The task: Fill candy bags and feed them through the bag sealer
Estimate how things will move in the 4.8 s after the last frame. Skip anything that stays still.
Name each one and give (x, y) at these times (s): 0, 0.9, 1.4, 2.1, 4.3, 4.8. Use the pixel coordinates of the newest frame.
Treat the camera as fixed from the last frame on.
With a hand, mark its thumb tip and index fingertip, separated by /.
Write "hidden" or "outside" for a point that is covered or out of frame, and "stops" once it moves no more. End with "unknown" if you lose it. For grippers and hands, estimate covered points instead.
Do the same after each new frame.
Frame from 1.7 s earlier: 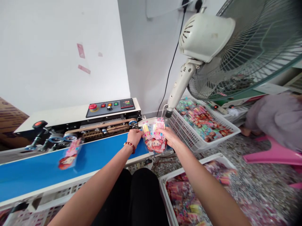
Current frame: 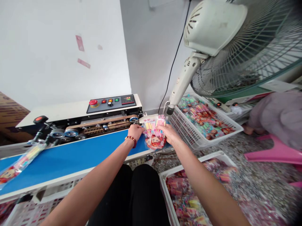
bunch of pink cartoon-girl candy bags: (159, 132) (156, 131) (152, 134) (156, 135) hidden hidden
cartoon-girl bag with pastel candy: (150, 134) (90, 147) (90, 147) hidden hidden hidden
cartoon-girl bag with pastel candy: hidden (148, 132) (119, 140) (60, 154) hidden hidden
left hand: (143, 130)/(143, 131) (143, 127)/(143, 131) (119, 131)/(116, 132) (129, 130)/(129, 132) unknown
right hand: (157, 128)/(156, 127) (153, 127)/(153, 126) (147, 131)/(149, 129) (153, 131)/(152, 129) (233, 225)/(230, 222) outside

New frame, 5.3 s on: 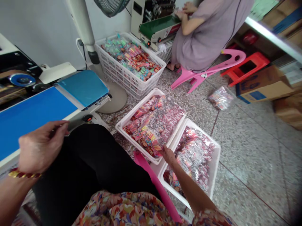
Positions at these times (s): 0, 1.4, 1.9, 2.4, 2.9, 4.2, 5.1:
bunch of pink cartoon-girl candy bags: hidden (73, 82) (76, 84) (78, 86) (82, 84) (71, 87) (72, 87)
cartoon-girl bag with pink candy: hidden hidden hidden (60, 87) (54, 93) outside hidden
cartoon-girl bag with yellow and pink candy: hidden hidden hidden hidden hidden (38, 107) outside
left hand: (67, 126)/(69, 122) (66, 82)/(61, 84) (66, 81)/(63, 82) (62, 80)/(57, 84) (49, 87)/(42, 92) (13, 104)/(14, 110) (23, 99)/(26, 104)
right hand: (161, 151)/(162, 150) (64, 80)/(66, 78) (64, 78)/(68, 76) (64, 79)/(68, 76) (68, 78)/(71, 73) (55, 81)/(59, 78) (56, 82)/(60, 79)

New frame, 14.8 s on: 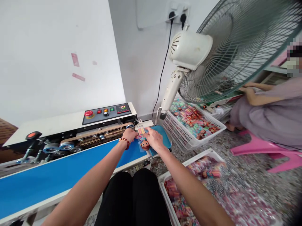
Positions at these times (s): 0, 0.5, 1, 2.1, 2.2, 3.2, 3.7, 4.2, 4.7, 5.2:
blue cartoon bag with orange candy: (143, 139) (125, 144) hidden hidden hidden hidden hidden hidden hidden hidden
bunch of blue cartoon candy bags: hidden hidden hidden hidden hidden (200, 203) (166, 153) (155, 138) stops
right hand: (144, 134)/(144, 129) (131, 139)/(132, 135) (217, 225)/(215, 219) outside/(206, 225) outside (209, 200)/(203, 191) (181, 143)/(175, 133) (155, 137)/(153, 134) (151, 134)/(150, 129) (151, 132)/(152, 129)

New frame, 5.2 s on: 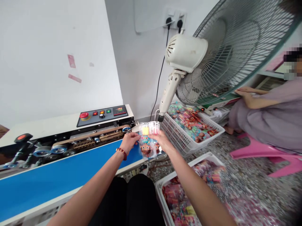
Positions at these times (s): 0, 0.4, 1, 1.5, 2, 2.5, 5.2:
bunch of blue cartoon candy bags: (150, 139) (152, 139) (151, 139) (151, 140) (138, 147) (118, 157) hidden
blue cartoon bag with yellow candy: (145, 141) (143, 139) (111, 150) (85, 159) (85, 159) (85, 159) hidden
blue cartoon bag with multicolored candy: hidden hidden (118, 164) (72, 181) outside outside (135, 155)

